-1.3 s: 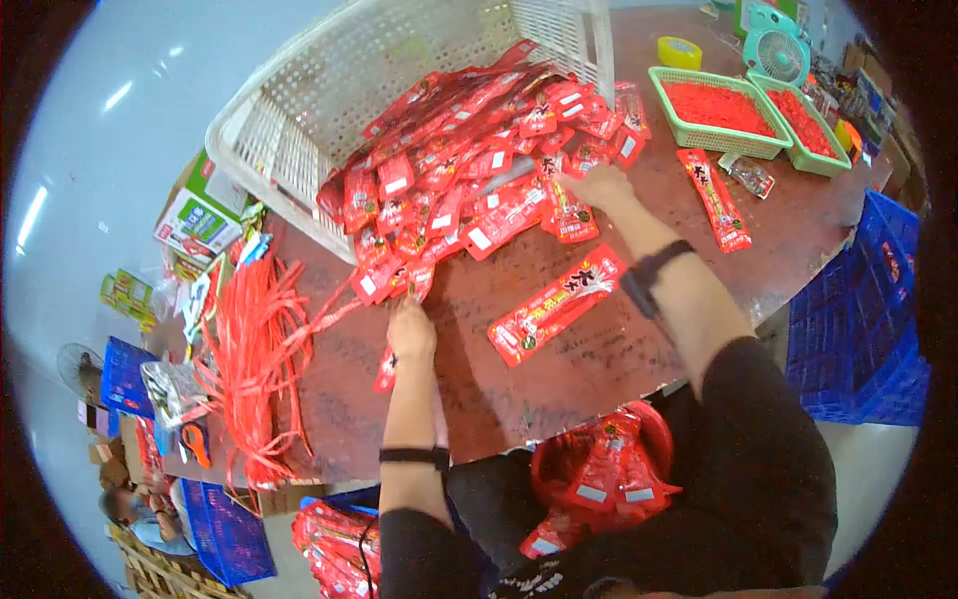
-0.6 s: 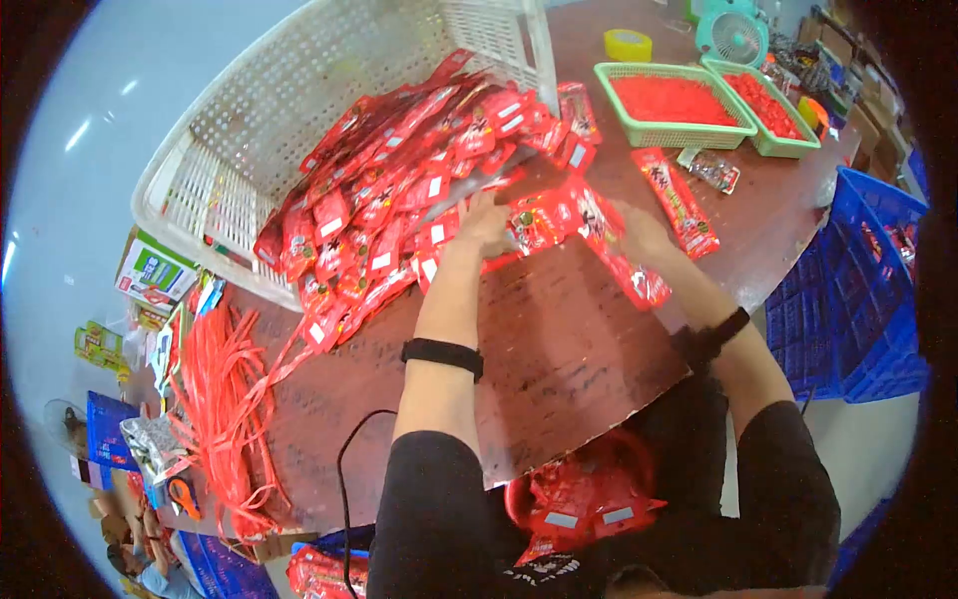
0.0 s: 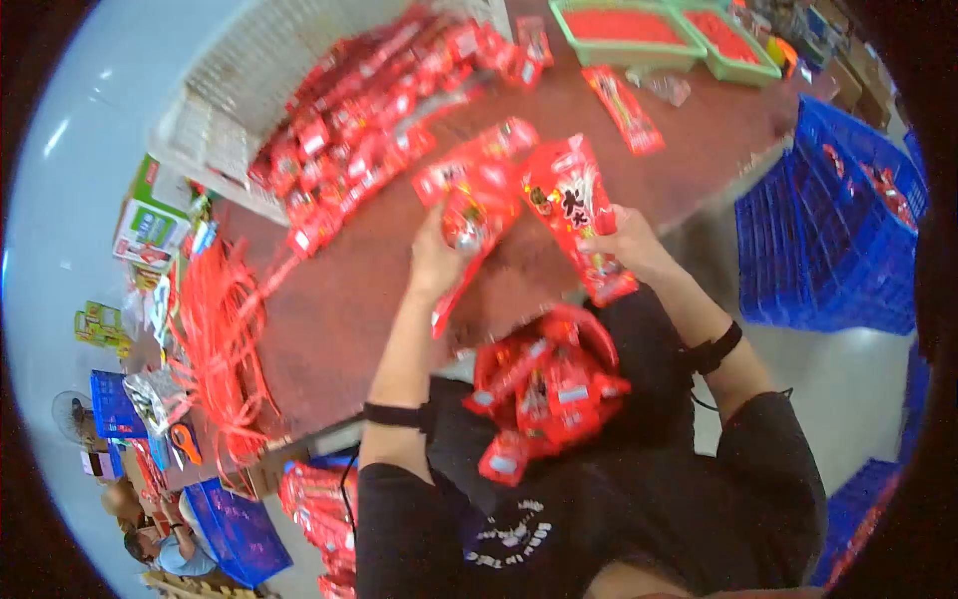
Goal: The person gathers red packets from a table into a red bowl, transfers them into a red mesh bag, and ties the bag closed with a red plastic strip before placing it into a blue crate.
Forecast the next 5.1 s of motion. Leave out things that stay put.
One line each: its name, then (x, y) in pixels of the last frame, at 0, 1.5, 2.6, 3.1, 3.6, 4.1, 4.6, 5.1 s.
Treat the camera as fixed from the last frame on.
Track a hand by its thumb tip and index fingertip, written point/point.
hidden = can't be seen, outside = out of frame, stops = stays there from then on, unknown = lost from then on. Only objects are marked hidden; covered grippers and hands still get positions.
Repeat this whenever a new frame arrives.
red mesh bag of packets: (542, 397) (549, 382) (559, 414) (491, 481) outside (358, 578) (354, 579) (349, 583)
red mesh bag: hidden hidden hidden hidden hidden hidden (255, 390) (402, 424)
left hand: (473, 238)/(446, 199) (565, 425)/(540, 393) (539, 446)/(523, 428) (483, 474)/(498, 452) outside outside (334, 568)/(314, 568) (391, 376)/(410, 384)
right hand: (584, 249)/(580, 221) (587, 388)/(578, 347) (530, 398)/(519, 381) (489, 548)/(473, 545) (346, 592)/outside (280, 414)/(267, 413) (272, 400)/(272, 397) (454, 434)/(444, 427)

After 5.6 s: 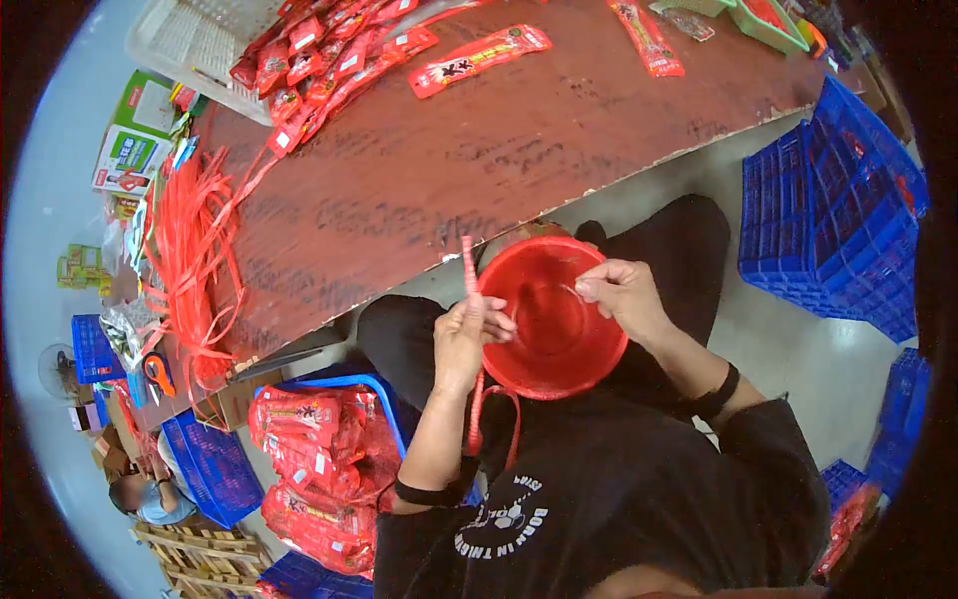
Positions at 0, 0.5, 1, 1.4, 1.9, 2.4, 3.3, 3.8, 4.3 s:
red plastic bowl: (549, 317) (549, 317) (549, 317) (549, 317) (549, 317) (549, 317) (589, 302) (533, 290) (536, 290)
red mesh bag: (476, 337) (541, 351) (470, 388) outside (475, 436) (549, 368) (552, 296) (523, 302) (525, 289)
left hand: (475, 293)/(504, 303) (530, 306)/(535, 307) (470, 341)/(462, 346) (222, 597)/(210, 577) (450, 420)/(467, 429) (508, 340)/(510, 329) (514, 330)/(517, 339) (474, 358)/(500, 342) (407, 295)/(411, 298)
right hand: (579, 283)/(574, 283) (542, 289)/(554, 293) (460, 302)/(473, 307) (196, 573)/(186, 559) (466, 393)/(468, 401) (575, 335)/(570, 336) (631, 246)/(636, 249) (596, 248)/(596, 251) (621, 237)/(635, 248)

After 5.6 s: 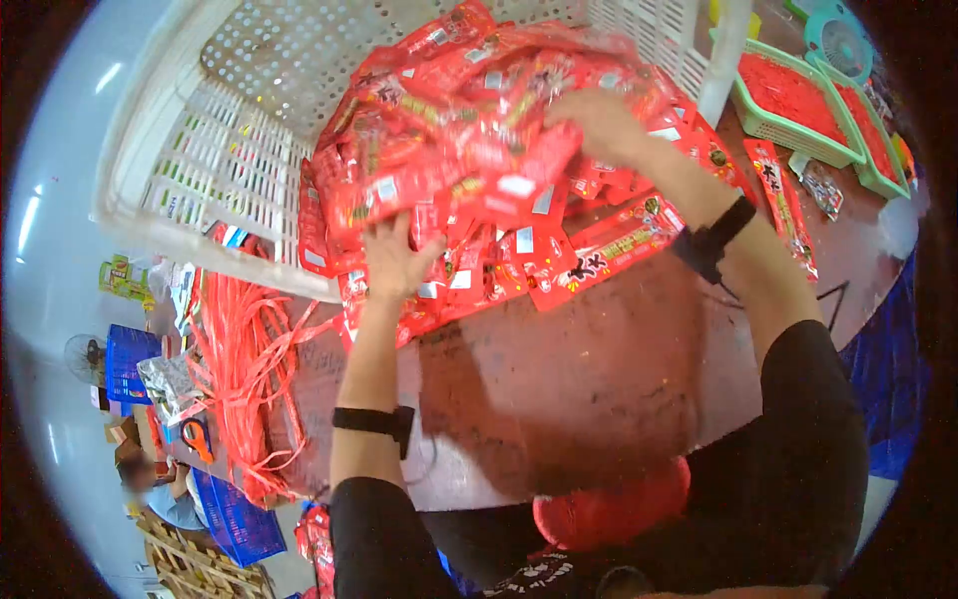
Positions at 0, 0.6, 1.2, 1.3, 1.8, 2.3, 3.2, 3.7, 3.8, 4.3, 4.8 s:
bunch of red snack packets: hidden (375, 430) (332, 448) (373, 449) (469, 459) outside (609, 548) (610, 538) stops
bunch of red snack packets: hidden hidden (520, 254) (495, 342) (383, 275) (376, 391) (623, 565) hidden hidden hidden hidden
bunch of red snack packets: hidden hidden hidden hidden hidden hidden (608, 395) (525, 376) (567, 298) (764, 273) (800, 353)
bunch of red snack packets: hidden hidden hidden hidden hidden hidden (396, 391) (371, 356) (312, 367) (563, 218) (417, 357)
left hand: (443, 240)/(404, 201) (386, 413)/(400, 394) (327, 447)/(323, 450) (370, 470)/(360, 456) (472, 480)/(437, 451) outside (558, 572)/(590, 556) (381, 389)/(362, 357) (341, 395)/(331, 368) (594, 273)/(580, 239) (432, 373)/(399, 333)
right hand: (574, 136)/(551, 121) (682, 373)/(673, 354) (569, 303)/(573, 255) (520, 374)/(537, 342) (434, 341)/(457, 293) (421, 399)/(398, 369) (650, 408)/(649, 306) (596, 360)/(590, 326) (652, 267)/(658, 243) (772, 211)/(763, 195) (812, 314)/(809, 254)

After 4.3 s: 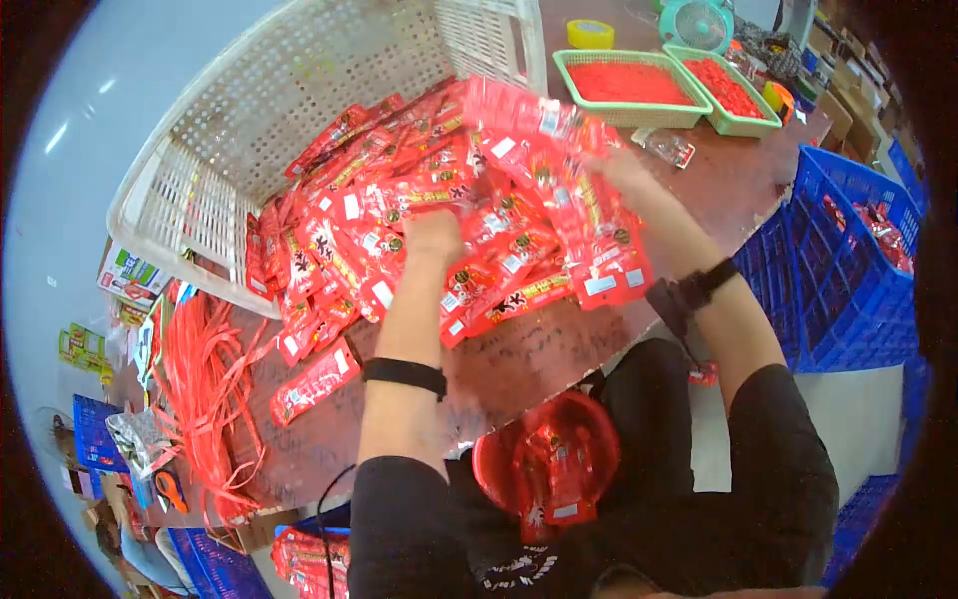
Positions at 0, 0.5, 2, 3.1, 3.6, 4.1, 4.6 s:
long red snack packet: (627, 175) (627, 175) (627, 175) (627, 175) (620, 200) (503, 287) (568, 469)
bunch of red snack packets: (587, 202) (612, 230) (572, 503) hidden hidden hidden hidden
bunch of red snack packets: (419, 202) (328, 286) (519, 511) hidden hidden hidden hidden
bunch of red snack packets: hidden hidden (573, 280) (568, 463) (568, 463) (568, 463) hidden
bunch of red snack packets: hidden hidden (414, 361) (520, 503) (520, 503) (520, 503) hidden
long red snack packet: (316, 382) (316, 382) (316, 382) (319, 390) (368, 253) (385, 315) (532, 492)
left hand: (455, 240)/(441, 221) (342, 307)/(320, 288) (457, 392)/(437, 364) (331, 394)/(310, 382) (393, 251)/(349, 252) (391, 319)/(381, 315) (522, 507)/(546, 489)
right hand: (575, 156)/(574, 152) (607, 198)/(598, 166) (591, 330)/(577, 301) (557, 217)/(577, 192) (630, 223)/(640, 202) (501, 297)/(488, 276) (577, 479)/(552, 470)

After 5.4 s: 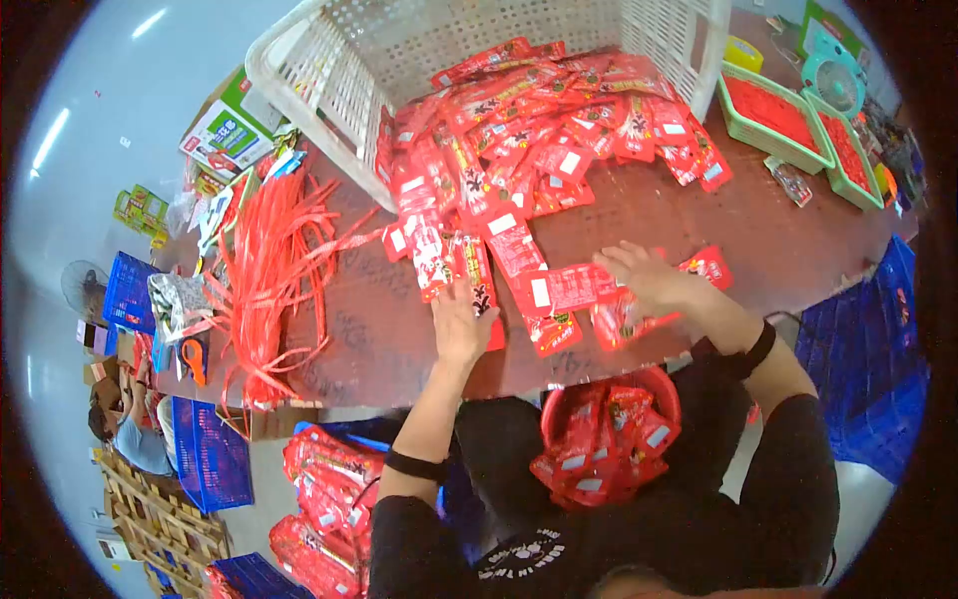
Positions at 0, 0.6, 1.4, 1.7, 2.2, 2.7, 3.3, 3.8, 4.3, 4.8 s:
bunch of red snack packets: (457, 277) (485, 341) (585, 459) (594, 446) hidden hidden hidden hidden hidden hidden
bunch of red snack packets: (621, 292) (528, 326) (619, 455) (618, 439) hidden hidden hidden hidden hidden hidden
bunch of red snack packets: hidden hidden hidden hidden (472, 218) (485, 303) (409, 273) (530, 417) (589, 459) (600, 462)
bunch of red snack packets: hidden hidden hidden hidden (546, 137) (586, 269) (587, 261) (663, 453) (711, 504) (708, 459)
left hand: (493, 310)/(463, 271) (460, 293)/(434, 281) (577, 449)/(619, 427) (556, 318)/(573, 293) (496, 254)/(468, 218) (496, 312)/(483, 287) (419, 269)/(414, 263) (548, 415)/(542, 392) (614, 414)/(610, 404) (566, 400)/(567, 400)
right hand: (623, 320)/(597, 253) (514, 318)/(523, 279) (629, 468)/(619, 447) (605, 227)/(587, 180) (581, 157)/(560, 145) (574, 273)/(565, 228) (597, 225)/(594, 208) (637, 382)/(635, 352) (639, 455)/(639, 419) (684, 374)/(694, 360)

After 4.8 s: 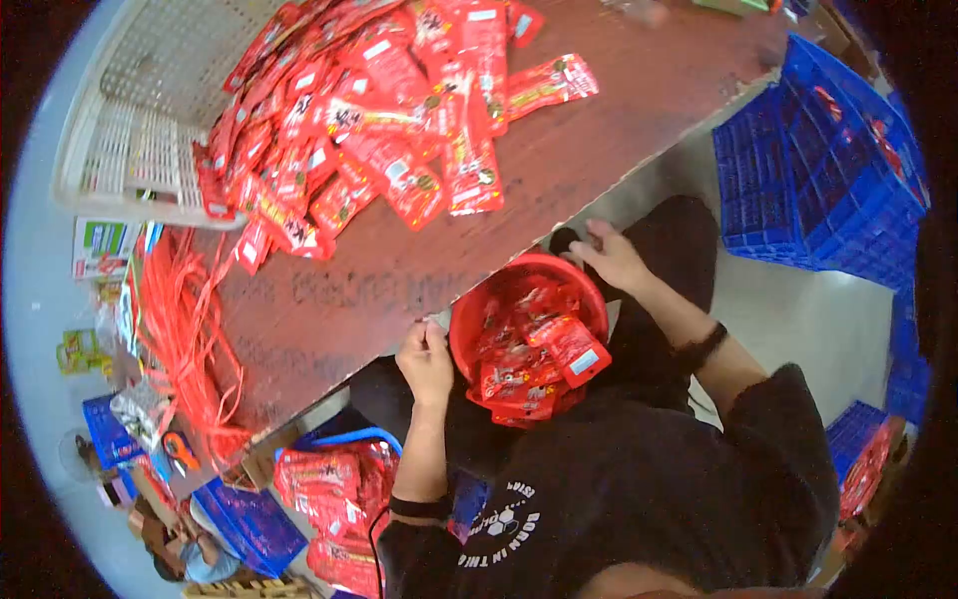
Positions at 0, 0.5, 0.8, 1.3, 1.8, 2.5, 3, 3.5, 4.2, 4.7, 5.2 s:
red mesh bag: (531, 352) (540, 358) (545, 350) (546, 357) (508, 411) (354, 559) (352, 515) (325, 516) stops
flat red mesh bag strip: hidden hidden hidden hidden hidden hidden hidden (209, 302) (213, 356) (213, 375) (294, 388)
left hand: (447, 327)/(451, 325) (454, 343)/(456, 339) (486, 398)/(478, 406) (506, 452)/(497, 438) (536, 471)/(429, 428) (362, 578)/(349, 585) (313, 525)/(299, 516) (283, 505)/(268, 503) (211, 364)/(208, 367) (248, 392)/(246, 402) (237, 380)/(244, 374)
right hand: (578, 244)/(586, 225) (557, 305)/(558, 299) (600, 328)/(596, 312) (643, 361)/(642, 352) (472, 437)/(471, 422) (341, 578)/(299, 564) (362, 547)/(352, 538) (222, 284)/(226, 277) (148, 298)/(142, 286) (266, 372)/(278, 373) (278, 354)/(299, 355)

